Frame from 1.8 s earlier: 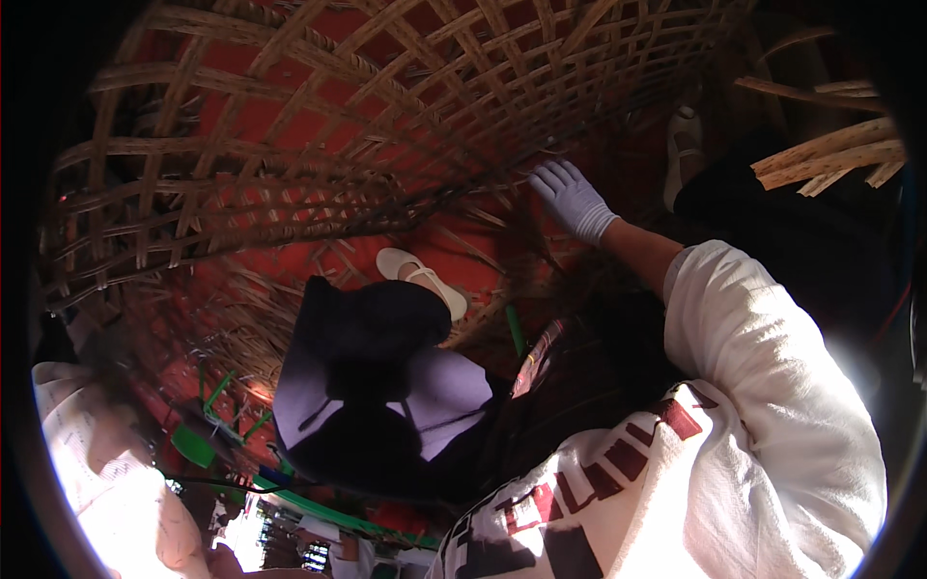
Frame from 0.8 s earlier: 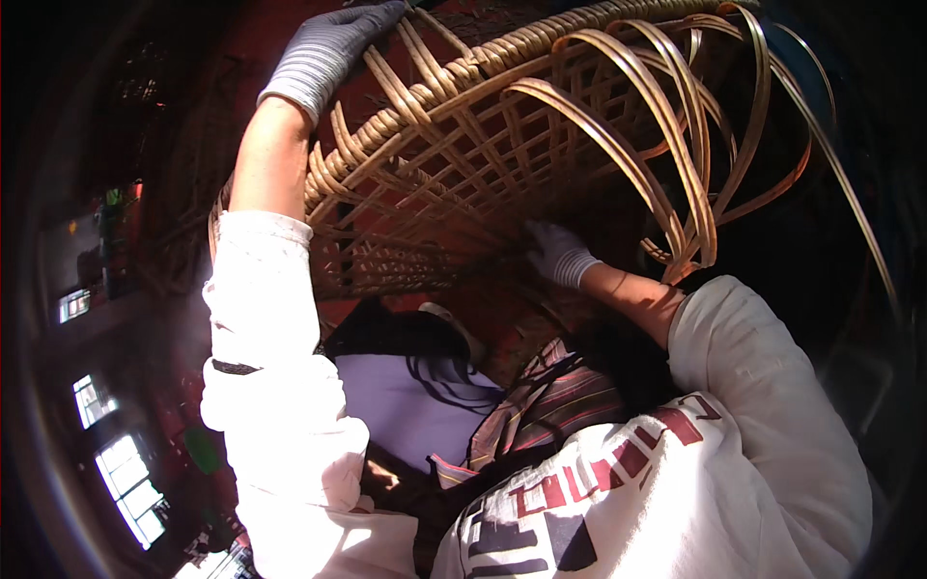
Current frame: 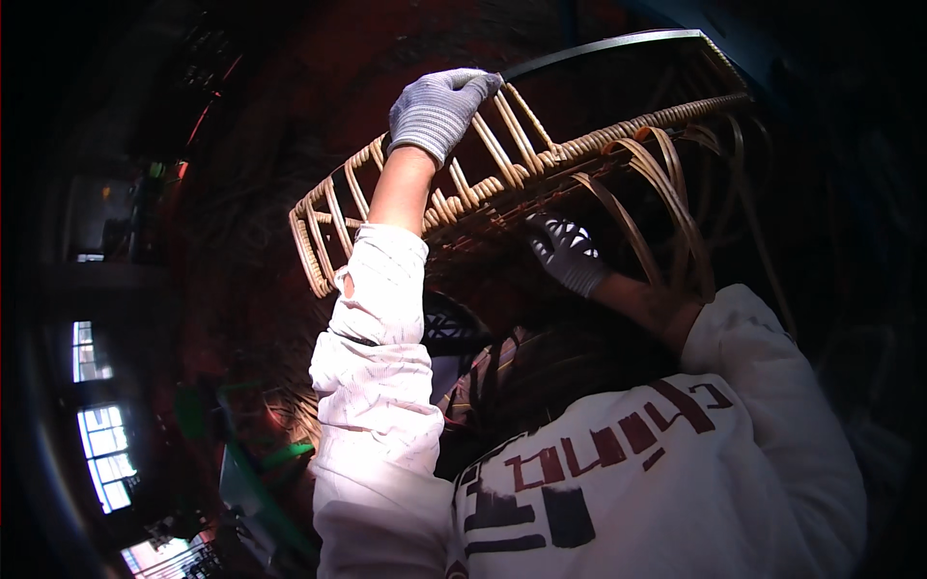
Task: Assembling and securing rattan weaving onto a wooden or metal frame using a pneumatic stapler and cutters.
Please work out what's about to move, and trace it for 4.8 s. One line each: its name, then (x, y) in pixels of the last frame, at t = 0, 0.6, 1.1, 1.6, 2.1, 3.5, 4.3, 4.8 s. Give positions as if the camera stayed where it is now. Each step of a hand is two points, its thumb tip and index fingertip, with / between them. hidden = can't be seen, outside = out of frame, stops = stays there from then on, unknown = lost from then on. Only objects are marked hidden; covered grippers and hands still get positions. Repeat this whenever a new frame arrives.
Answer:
woven rattan metal frame: (521, 171) (512, 171) (513, 167) (511, 159) (528, 141) (529, 143) (512, 159) (502, 167)
short rattan binding strip: hidden hidden hidden hidden hidden (518, 84) (508, 91) (500, 97)
right hand: (533, 243)/(535, 220) (527, 240)/(533, 213) (523, 246)/(529, 205) (561, 192)/(562, 117) outside (525, 107)/(516, 107) (518, 115)/(508, 118) (497, 128)/(498, 122)

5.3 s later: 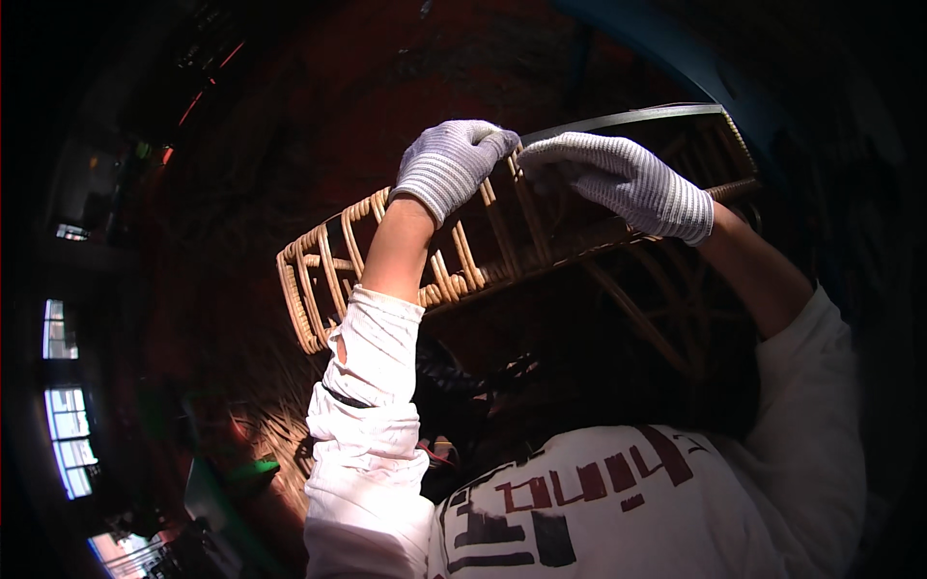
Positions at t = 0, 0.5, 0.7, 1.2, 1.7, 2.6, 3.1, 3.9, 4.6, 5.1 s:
woven rattan metal frame: (519, 232) (511, 229) (504, 223) (504, 221) (506, 224) (527, 216) (528, 208) (517, 226) (528, 223) (532, 223)
short rattan binding strip: (516, 159) (551, 175) (524, 214) (525, 228) (513, 74) (505, 135) (524, 85) (474, 77) (505, 91) (496, 94)
left hand: (508, 138)/(499, 141) (500, 132)/(493, 137) (495, 128)/(490, 132) (495, 120)/(486, 127) (489, 129)/(487, 138) (495, 130)/(493, 126) (512, 135)/(500, 137) (500, 161)/(481, 146) (515, 155)/(505, 127) (520, 140)/(510, 133)
right hand: (562, 187)/(529, 155) (538, 202)/(531, 197) (520, 224)/(523, 218) (516, 250)/(524, 235) (502, 98)/(491, 109) (488, 107)/(499, 106) (505, 22)/(502, 14) (478, 96)/(490, 97) (512, 111)/(522, 112) (494, 112)/(507, 104)

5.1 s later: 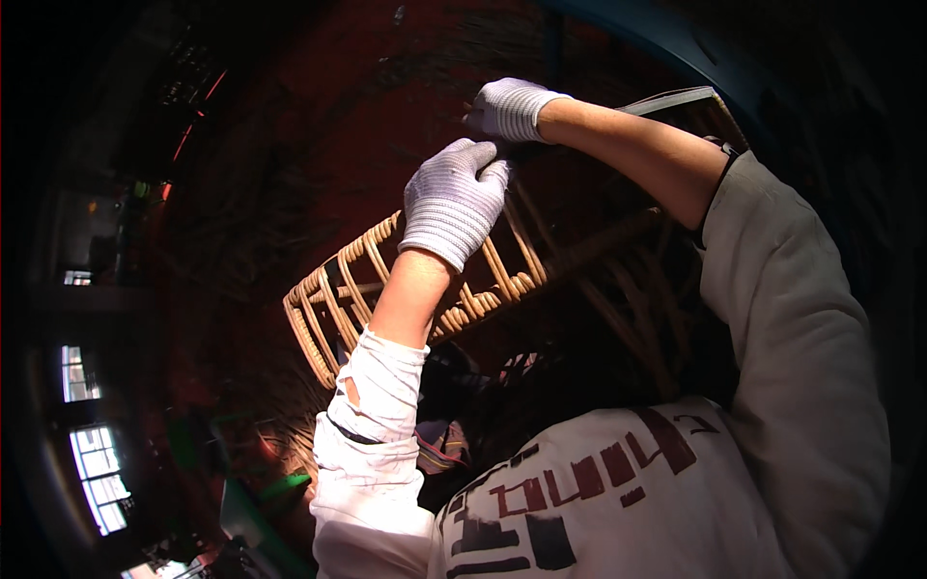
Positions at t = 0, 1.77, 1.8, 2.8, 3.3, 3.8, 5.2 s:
woven rattan metal frame: (521, 243) (531, 244) (531, 245) (527, 247) (538, 231) (586, 215) (538, 231)
short rattan binding strip: (472, 111) (501, 141) (501, 136) (517, 151) (522, 122) hidden hidden
left hand: (500, 164)/(490, 156) (514, 159)/(503, 148) (518, 159)/(503, 154) (508, 151)/(509, 146) (537, 141)/(507, 129) (559, 129)/(558, 126) (522, 148)/(520, 159)
right hand: (473, 130)/(485, 120) (492, 128)/(495, 126) (494, 124)/(495, 121) (533, 150)/(533, 145) (532, 129)/(533, 124) (828, 97)/(824, 77) (863, 141)/(849, 138)

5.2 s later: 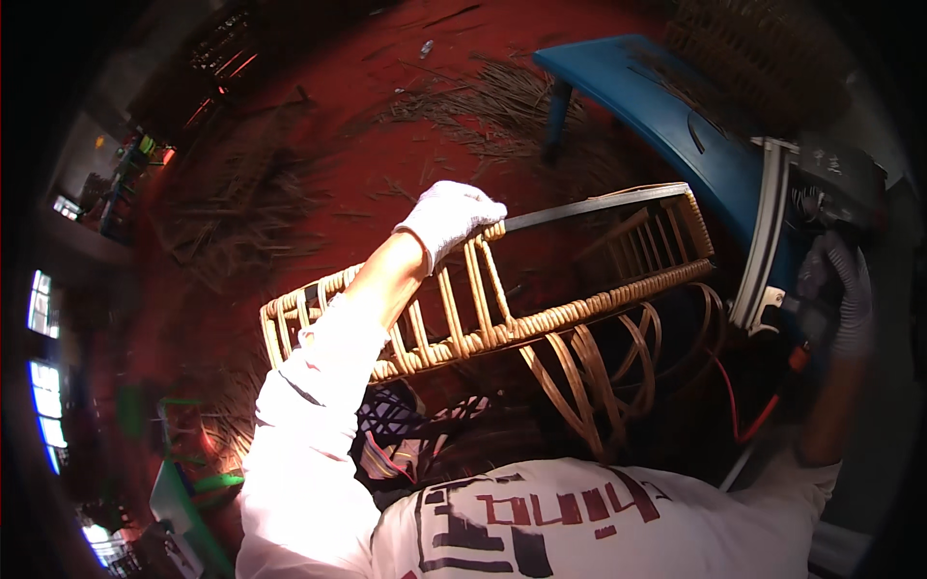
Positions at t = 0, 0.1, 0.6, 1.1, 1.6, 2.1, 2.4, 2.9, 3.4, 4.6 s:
woven rattan metal frame: (500, 287) (483, 294) (465, 309) (460, 310) (480, 287) (567, 265) (621, 244) (634, 240) (574, 267) (480, 296)
pneumatic stapler: (804, 224) (769, 222) (592, 243) (586, 237) (597, 209) (778, 227) (786, 225) (783, 236) stops
pink-handled cutters: hidden hidden hidden hidden hidden (834, 313) (834, 313) (834, 313) (841, 281) (531, 227)
left hand: (502, 210)/(499, 220) (496, 214)/(491, 224) (494, 220)/(479, 217) (489, 216)/(479, 215) (507, 201)/(497, 196) (538, 193)/(526, 194) (564, 184)/(560, 180) (574, 177)/(574, 184) (524, 184)/(527, 190) (482, 205)/(486, 213)
right hand: (830, 235)/(818, 231) (779, 247)/(769, 252) (525, 302)/(543, 303) (508, 295)/(530, 294) (529, 279)/(555, 273) (785, 229)/(784, 238) (799, 247)/(808, 244) (821, 261)/(835, 259) (832, 286)/(834, 278) (552, 230)/(525, 193)

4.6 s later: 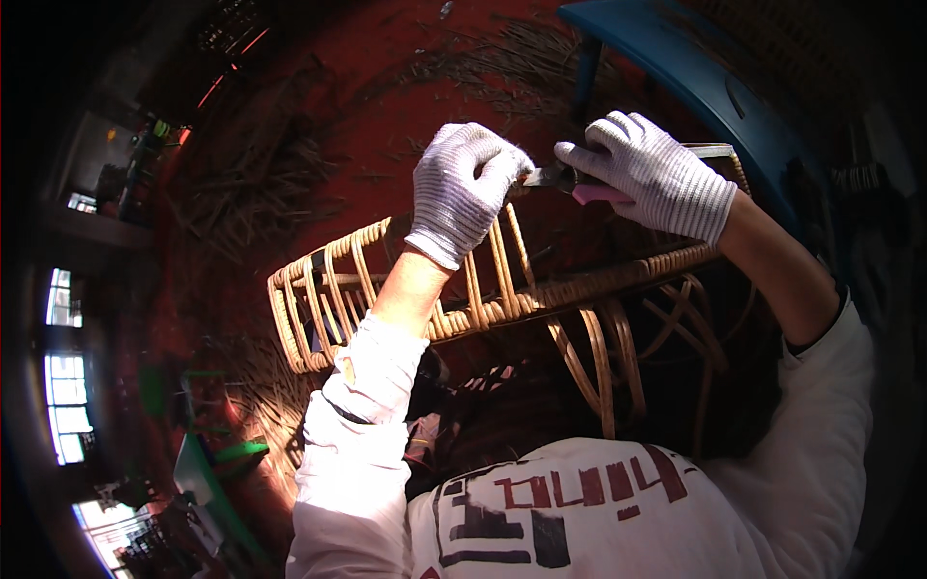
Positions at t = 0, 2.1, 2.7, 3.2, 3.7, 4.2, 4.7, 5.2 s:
woven rattan metal frame: (514, 263) (631, 225) (563, 252) (566, 252) (561, 245) (546, 244) (537, 244) (520, 271)
left hand: (515, 157)/(520, 167) (581, 135)/(574, 134) (530, 149)/(523, 150) (537, 153)/(531, 153) (536, 150)/(531, 147) (533, 147)/(531, 149) (524, 146)/(523, 149) (485, 155)/(481, 151)
right hand: (596, 188)/(564, 145) (835, 343)/(848, 335) outside/(720, 555) (649, 559)/(691, 544) (629, 559)/(670, 547) (599, 541)/(639, 530) (571, 487)/(605, 469) (586, 370)/(580, 339)

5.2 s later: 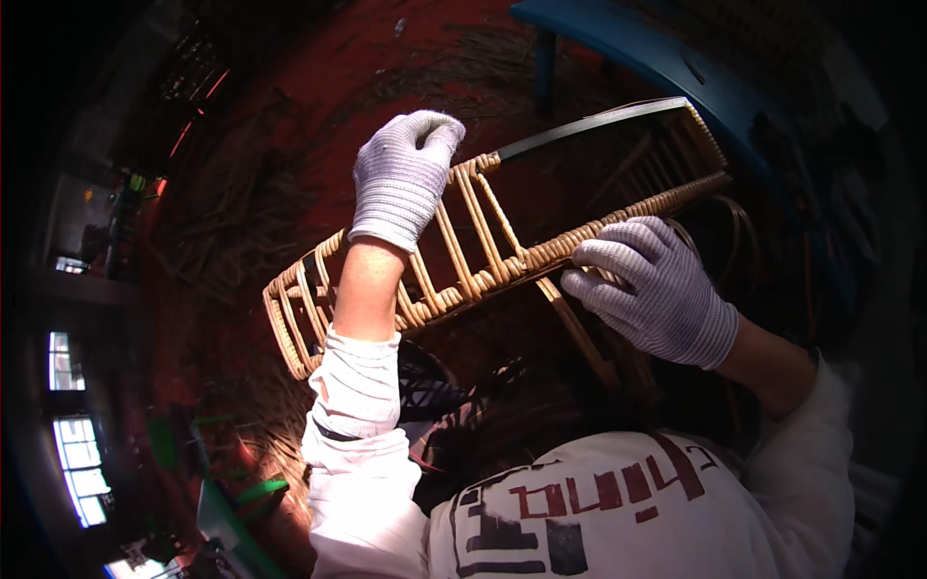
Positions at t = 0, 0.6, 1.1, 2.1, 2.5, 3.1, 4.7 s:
woven rattan metal frame: (504, 234) (490, 242) (499, 250) (485, 224) (489, 216) (500, 212) (494, 199)
long rattan weaving strands: (577, 326) (587, 314) (477, 132) (475, 87) (461, 87) (467, 85) (482, 175)
left hand: (455, 130)/(450, 131) (453, 189)/(442, 172) (446, 188)/(442, 171) (439, 166)/(438, 153) (446, 160)/(446, 147) (455, 154)/(454, 138) (472, 116)/(463, 120)
right hand: (585, 308)/(572, 276) (533, 261)/(533, 246) (485, 163)/(476, 151) (464, 110)/(470, 110) (457, 114)/(472, 115) (465, 109)/(478, 111) (491, 155)/(478, 158)

